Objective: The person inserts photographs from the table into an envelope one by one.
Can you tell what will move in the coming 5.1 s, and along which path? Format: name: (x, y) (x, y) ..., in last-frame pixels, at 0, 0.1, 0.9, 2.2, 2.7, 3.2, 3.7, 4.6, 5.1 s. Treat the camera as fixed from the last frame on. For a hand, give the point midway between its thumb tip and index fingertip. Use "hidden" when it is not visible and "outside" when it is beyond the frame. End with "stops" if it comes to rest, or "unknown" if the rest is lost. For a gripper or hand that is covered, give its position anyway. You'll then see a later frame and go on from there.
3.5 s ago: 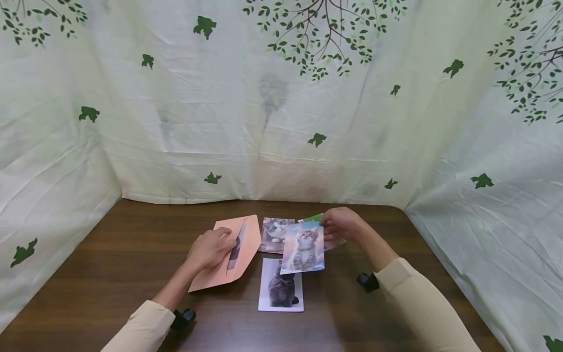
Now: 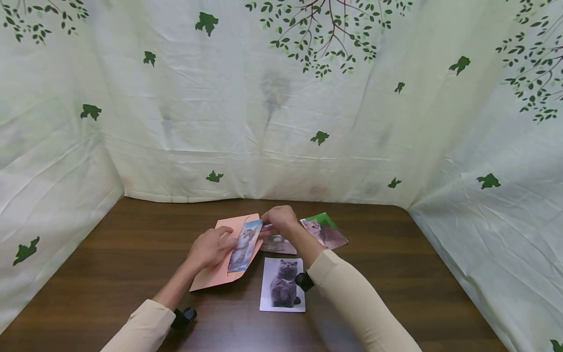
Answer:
right hand: (254, 219) (253, 219) (248, 224) (238, 225) (236, 233) (235, 233) (236, 233) (266, 218) (300, 214)

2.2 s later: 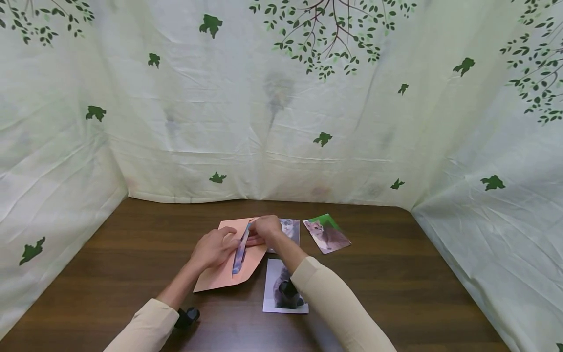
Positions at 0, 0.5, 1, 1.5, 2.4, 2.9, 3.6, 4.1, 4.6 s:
right hand: (241, 226) (239, 233) (238, 233) (239, 234) (269, 219) (303, 215) (335, 210) (340, 217) (341, 220)

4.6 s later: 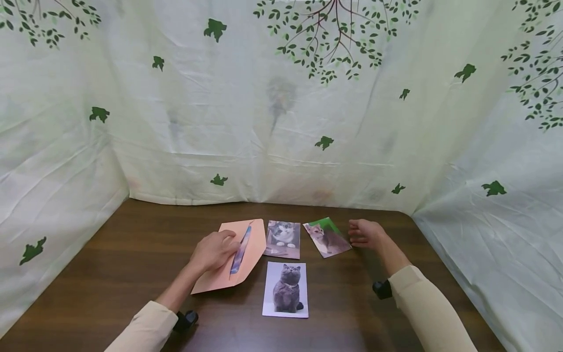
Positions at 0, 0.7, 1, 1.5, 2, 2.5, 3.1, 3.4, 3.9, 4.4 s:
cat photo with green background: (327, 238) (328, 237) (327, 238) (326, 237) (323, 238) (320, 237) (316, 238) stops
right hand: (342, 224) (338, 229) (336, 232) (333, 230) (331, 231) (327, 236) (325, 235) (324, 233) (320, 231) (320, 230)

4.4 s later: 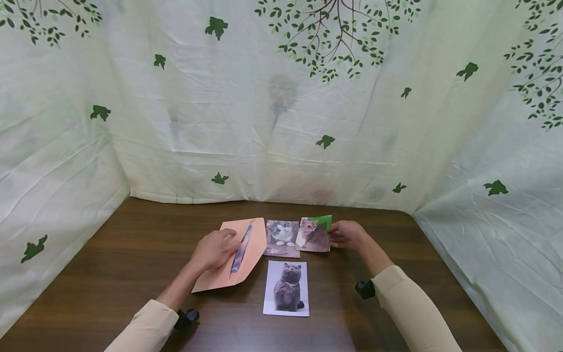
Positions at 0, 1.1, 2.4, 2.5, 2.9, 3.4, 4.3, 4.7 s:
cat photo with green background: (313, 234) (321, 226) (286, 224) (283, 225) (276, 230) (268, 235) (255, 242) (252, 244)
right hand: (320, 229) (327, 225) (294, 220) (292, 221) (284, 224) (276, 228) (265, 234) (258, 236)

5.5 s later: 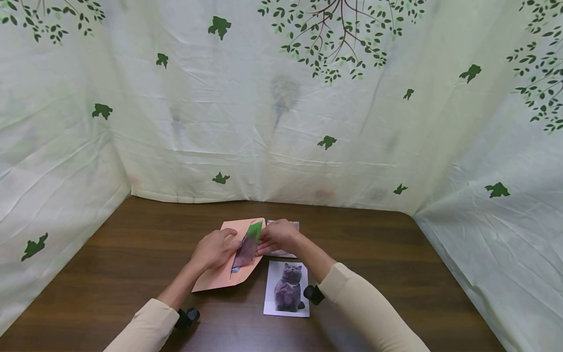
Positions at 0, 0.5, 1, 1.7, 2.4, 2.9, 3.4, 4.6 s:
right hand: (249, 237) (245, 240) (242, 242) (238, 241) (237, 240) (238, 240) (250, 237) (293, 243)

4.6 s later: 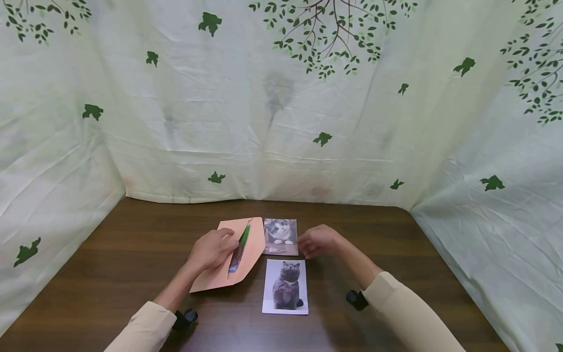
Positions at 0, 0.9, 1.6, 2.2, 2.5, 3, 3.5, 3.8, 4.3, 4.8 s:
gray cat photo with white background: (285, 286) (285, 286) (285, 286) (285, 287) (286, 286) (290, 279) (290, 278) (290, 279) (289, 275) (291, 270)
right hand: (290, 241) (299, 254) (297, 257) (297, 262) (297, 260) (300, 255) (300, 254) (299, 258) (298, 254) (298, 250)

